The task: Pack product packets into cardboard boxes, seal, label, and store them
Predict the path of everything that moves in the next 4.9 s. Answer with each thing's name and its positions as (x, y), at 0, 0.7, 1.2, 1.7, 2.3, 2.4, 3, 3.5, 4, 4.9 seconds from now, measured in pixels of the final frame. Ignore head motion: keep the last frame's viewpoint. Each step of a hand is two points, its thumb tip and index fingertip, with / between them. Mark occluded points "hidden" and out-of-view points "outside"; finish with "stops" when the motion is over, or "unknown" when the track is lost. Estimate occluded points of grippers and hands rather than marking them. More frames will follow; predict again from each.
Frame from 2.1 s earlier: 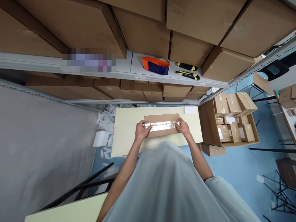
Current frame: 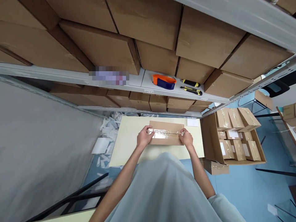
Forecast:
orange and blue tape dispenser: (164, 82) (164, 82) (164, 82) (163, 81) (156, 123) (155, 130) (149, 147) (137, 156) (152, 160) (159, 133)
left hand: (153, 132)/(151, 128) (154, 135)/(153, 131) (155, 128)/(155, 124) (161, 96)/(162, 91) (152, 138)/(151, 134) (151, 143)/(150, 140) (123, 156)/(125, 143) (116, 154)/(120, 155) (110, 151)/(113, 154) (141, 137)/(141, 138)
right hand: (181, 135)/(180, 133) (181, 136)/(180, 134) (179, 126)/(179, 123) (167, 86)/(167, 81) (151, 137)/(152, 129) (150, 143)/(151, 134) (141, 159)/(146, 152) (143, 164)/(151, 160) (152, 174)/(158, 167) (160, 139)/(167, 138)

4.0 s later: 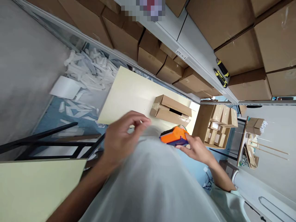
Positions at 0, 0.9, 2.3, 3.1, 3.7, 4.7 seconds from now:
small brown cardboard box: (172, 111) (172, 111) (172, 112) (171, 112) (181, 115) (174, 114)
orange and blue tape dispenser: (175, 136) (175, 110) (207, 123) (193, 121) (197, 112) (202, 54)
left hand: (148, 119)/(148, 123) (148, 105)/(147, 106) (160, 104)/(157, 104) (157, 104)/(155, 102) (176, 106)/(178, 97) (161, 97)/(157, 86)
right hand: (176, 149)/(178, 144) (177, 116)/(180, 117) (208, 129)/(207, 131) (192, 125)/(192, 125) (197, 118)/(197, 113) (203, 87)/(207, 80)

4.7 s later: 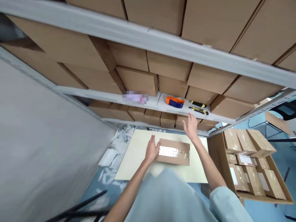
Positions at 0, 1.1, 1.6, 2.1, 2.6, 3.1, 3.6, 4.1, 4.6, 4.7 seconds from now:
small brown cardboard box: (172, 152) (175, 152) (177, 142) (175, 151) (181, 147) (176, 157) (175, 152) stops
left hand: (159, 141)/(155, 134) (163, 146)/(163, 145) (161, 155)/(161, 146) (161, 167)/(161, 158) (169, 155)/(162, 142) (169, 142)/(164, 146) (190, 142)/(189, 137) (199, 146)/(196, 141) (195, 142)/(192, 138) (195, 141)/(192, 137)
right hand: (184, 121)/(187, 115) (189, 150)/(188, 146) (191, 158)/(192, 150) (186, 166)/(186, 159) (194, 158)/(200, 146) (187, 146)/(191, 146) (201, 144)/(200, 141) (203, 145)/(200, 146) (204, 144)/(202, 145) (205, 143)/(203, 143)

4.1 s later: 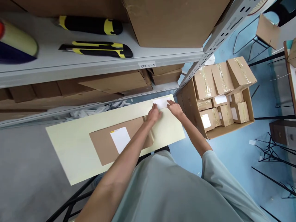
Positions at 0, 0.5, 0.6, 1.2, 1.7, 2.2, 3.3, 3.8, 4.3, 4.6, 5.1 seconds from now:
white label with yellow corner: (163, 102) (162, 102) (162, 102) (159, 102) (147, 106) (148, 106) (87, 179) (59, 200) (72, 212) outside (51, 189)
left hand: (163, 111)/(159, 104) (157, 107)/(152, 102) (156, 105)/(153, 101) (157, 101)/(155, 101) (141, 103)/(141, 105) (140, 104)/(143, 108) outside/(90, 200) outside outside outside (15, 198)/(24, 192)
right hand: (169, 107)/(167, 108) (170, 106)/(168, 107) (169, 105)/(167, 106) (163, 104)/(161, 96) (161, 109)/(155, 99) (159, 109)/(155, 100) (83, 188)/(111, 172) (54, 210)/(93, 189) (64, 199)/(83, 180) outside (59, 193)/(69, 187)

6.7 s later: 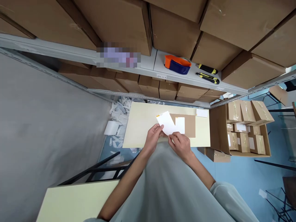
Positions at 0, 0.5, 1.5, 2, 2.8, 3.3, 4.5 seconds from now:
white label with yellow corner: (167, 123) (180, 127) (179, 132) (179, 134) (181, 131) (181, 129) (182, 127)
left hand: (165, 125)/(164, 127) (178, 127)/(174, 128) (183, 133)/(178, 127) (175, 132)/(173, 132) (177, 131)/(173, 130) (178, 128)/(174, 130) (179, 127)/(175, 129)
right hand: (170, 137)/(167, 138) (187, 127)/(186, 128) (187, 139)/(184, 138) (187, 141)/(185, 142) (187, 133)/(187, 135) (187, 132)/(188, 134) (187, 127)/(187, 129)

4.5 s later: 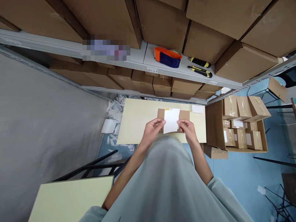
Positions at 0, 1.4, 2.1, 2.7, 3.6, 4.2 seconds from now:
white label with yellow corner: (172, 121) (177, 119) (178, 118) (173, 127) (174, 121) (174, 121)
left hand: (167, 121)/(165, 123) (166, 131)/(166, 133) (165, 133)/(165, 135) (167, 125)/(166, 130) (169, 120)/(169, 122) (169, 120)/(168, 122)
right hand: (177, 121)/(178, 123) (185, 123)/(187, 128) (186, 121)/(188, 127) (179, 130)/(180, 133) (179, 121)/(178, 122) (178, 121)/(179, 123)

